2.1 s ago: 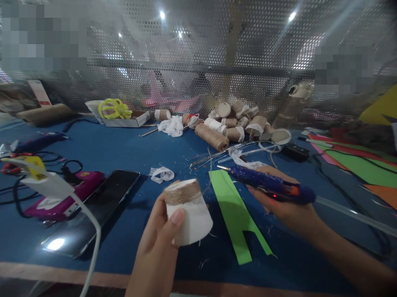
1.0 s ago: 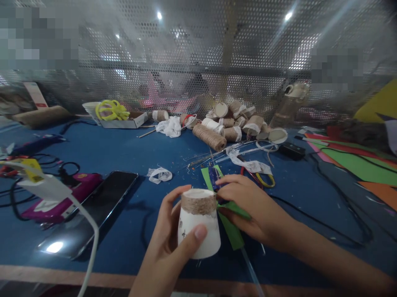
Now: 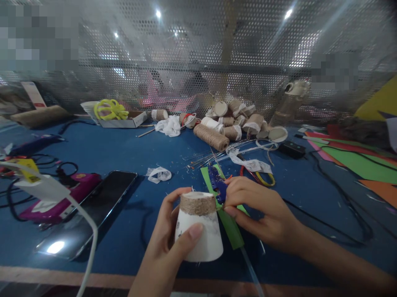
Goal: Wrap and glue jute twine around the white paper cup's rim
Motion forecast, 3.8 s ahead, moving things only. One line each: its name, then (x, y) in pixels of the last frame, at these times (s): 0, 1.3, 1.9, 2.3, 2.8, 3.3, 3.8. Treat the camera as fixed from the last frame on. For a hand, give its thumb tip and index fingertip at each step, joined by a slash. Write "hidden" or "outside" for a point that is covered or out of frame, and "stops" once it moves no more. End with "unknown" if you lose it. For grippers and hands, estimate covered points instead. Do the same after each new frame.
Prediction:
white paper cup with twine band: (199, 226) (202, 219) (196, 212) (166, 208) (189, 216) (199, 218) (207, 225)
blue hot glue gun: (219, 186) (219, 186) (219, 186) (219, 186) (228, 188) (234, 188) (247, 183)
strand of jute twine: (220, 208) (236, 182) (228, 186) (194, 180) (207, 191) (214, 193) (223, 204)
left hand: (201, 213)/(187, 191) (190, 201)/(197, 184) (188, 197)/(193, 183) (156, 201)/(161, 178) (184, 200)/(184, 187) (191, 205)/(191, 187) (199, 211)/(200, 190)
right hand: (227, 208)/(229, 218) (233, 157)/(223, 162) (237, 167)/(235, 175) (229, 183)/(229, 162) (243, 195)/(233, 185) (248, 196)/(241, 187) (251, 190)/(248, 186)

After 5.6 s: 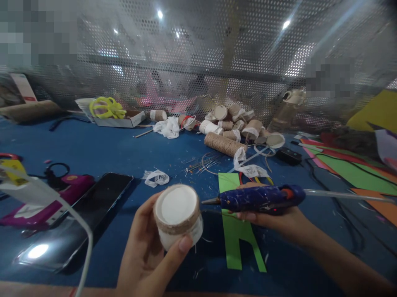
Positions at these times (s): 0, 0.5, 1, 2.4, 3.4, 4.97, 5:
white paper cup with twine band: (179, 217) (184, 222) (185, 226) (186, 221) (184, 219) (181, 224) (181, 224)
blue hot glue gun: (261, 200) (269, 194) (261, 199) (270, 217) stops
strand of jute twine: (215, 211) (220, 213) (220, 213) (207, 215) (207, 213) (206, 217) (206, 217)
left hand: (192, 223)/(167, 195) (186, 224)/(176, 196) (190, 226)/(179, 198) (185, 218)/(180, 194) (185, 216)/(175, 192) (183, 220)/(177, 196) (183, 220)/(177, 196)
right hand: (239, 216)/(232, 193) (242, 206)/(242, 195) (241, 207)/(248, 212) (242, 217)/(265, 221) (243, 213)/(263, 219) (241, 216)/(264, 222) (241, 216)/(264, 222)

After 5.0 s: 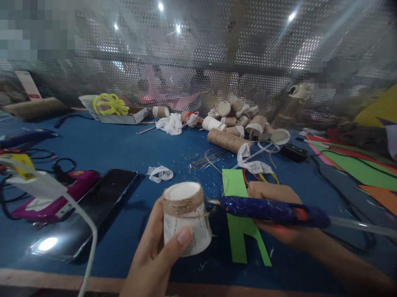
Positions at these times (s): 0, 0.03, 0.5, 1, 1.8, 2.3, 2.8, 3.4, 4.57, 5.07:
white paper cup with twine band: (186, 218) (187, 218) (170, 215) (166, 215) (194, 223) (194, 229) (196, 232) (198, 237) (200, 240) (213, 245)
blue hot glue gun: (273, 212) (273, 212) (258, 189) (244, 189) (233, 178) (233, 178) (233, 178) (233, 178) (239, 190) (240, 191)
strand of jute twine: (210, 212) (210, 212) (210, 198) (207, 196) (212, 224) (219, 220) (221, 216) (220, 214) (215, 174) (215, 174)
left hand: (188, 214)/(181, 191) (188, 214)/(181, 191) (169, 215)/(168, 187) (165, 215)/(169, 192) (203, 216)/(181, 189) (205, 219)/(185, 195) (205, 219)/(185, 196) (202, 224)/(185, 197) (210, 234)/(196, 194) (197, 229)/(195, 193)
right hand: (246, 211)/(269, 217) (246, 211)/(270, 217) (248, 190)/(248, 189) (248, 193)/(239, 174) (223, 243)/(225, 232) (231, 220)/(235, 228) (227, 214)/(232, 222) (220, 216)/(228, 224) (241, 190)/(231, 188) (254, 199)/(241, 189)

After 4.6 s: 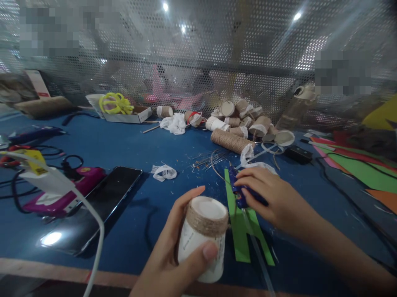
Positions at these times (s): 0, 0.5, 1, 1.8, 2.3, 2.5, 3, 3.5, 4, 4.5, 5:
white paper cup with twine band: (203, 238) (216, 245) (211, 240) (202, 231) (194, 220) (194, 221) (195, 220) (195, 218) (195, 214) (192, 217) (194, 219)
blue hot glue gun: (242, 191) (243, 191) (247, 185) (284, 175) (283, 211) (285, 213) (285, 215) (288, 221) (285, 220) (280, 213) (287, 219)
strand of jute twine: (219, 175) (219, 175) (219, 175) (219, 175) (213, 211) (213, 212) (213, 212) (214, 210) (213, 208) (213, 210) (215, 212)
left hand: (214, 233)/(199, 193) (201, 227)/(198, 192) unknown
right hand: (245, 191)/(234, 188) (257, 200)/(244, 189) (252, 194)/(250, 185) (257, 178)/(264, 177) (249, 211)/(269, 216) (249, 215)/(270, 218) (251, 215)/(274, 217) (253, 216)/(276, 219) (255, 216)/(275, 219) (251, 211)/(274, 215) (256, 218)/(278, 219)

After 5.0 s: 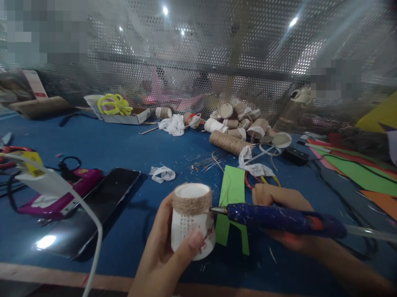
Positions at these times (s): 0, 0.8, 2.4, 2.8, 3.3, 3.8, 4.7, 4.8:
white paper cup with twine band: (193, 220) (193, 219) (177, 220) (193, 222) (199, 226) (201, 230) (206, 237) (206, 238)
blue hot glue gun: (284, 220) (284, 221) (245, 184) (237, 185) (242, 181) stops
strand of jute twine: (214, 213) (212, 214) (203, 194) (218, 213) (224, 223) (225, 216) (226, 209) (227, 209)
left hand: (198, 215)/(187, 190) (195, 212)/(181, 188) (164, 212)/(178, 192) (192, 213)/(187, 191) (205, 216)/(189, 189) (201, 215)/(187, 193) (201, 217)/(195, 195) (200, 217)/(197, 195)
right hand: (254, 220)/(276, 220) (254, 218)/(276, 220) (247, 191)/(240, 175) (241, 197)/(230, 178) (236, 229)/(233, 229) (235, 219)/(235, 227) (226, 220)/(232, 231) (227, 220)/(233, 230)

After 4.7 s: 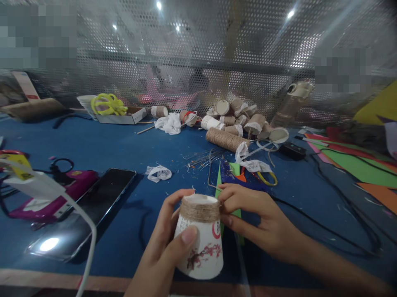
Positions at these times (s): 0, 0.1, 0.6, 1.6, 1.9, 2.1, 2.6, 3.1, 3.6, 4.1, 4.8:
white paper cup with twine band: (200, 236) (200, 236) (197, 237) (193, 241) (199, 243) (199, 244) (202, 244) (195, 230) (212, 234) (180, 214) (176, 222)
blue hot glue gun: (236, 177) (236, 177) (236, 177) (236, 177) (234, 183) (235, 183) (256, 163) (260, 159) (263, 181) (269, 178) (265, 178)
strand of jute twine: (220, 206) (221, 206) (220, 207) (211, 183) (211, 183) (211, 183) (211, 183) (211, 183) (237, 192) (217, 204) (218, 202)
left hand: (194, 215)/(190, 194) (194, 215)/(191, 194) (212, 225)/(192, 197) (197, 229)/(187, 194) (199, 232)/(191, 196) (201, 233)/(193, 197) (204, 234)/(192, 197) (198, 222)/(190, 191) (227, 241)/(213, 207) (183, 210)/(172, 184) (167, 218)/(170, 187)
right hand: (221, 217)/(227, 228) (221, 217)/(228, 228) (221, 225)/(227, 235) (242, 180)/(234, 180) (244, 190)/(233, 178) (247, 190)/(236, 178) (254, 173)/(253, 166) (248, 168)/(243, 173) (235, 191)/(230, 197) (239, 187)/(238, 200) (240, 179)/(244, 185)

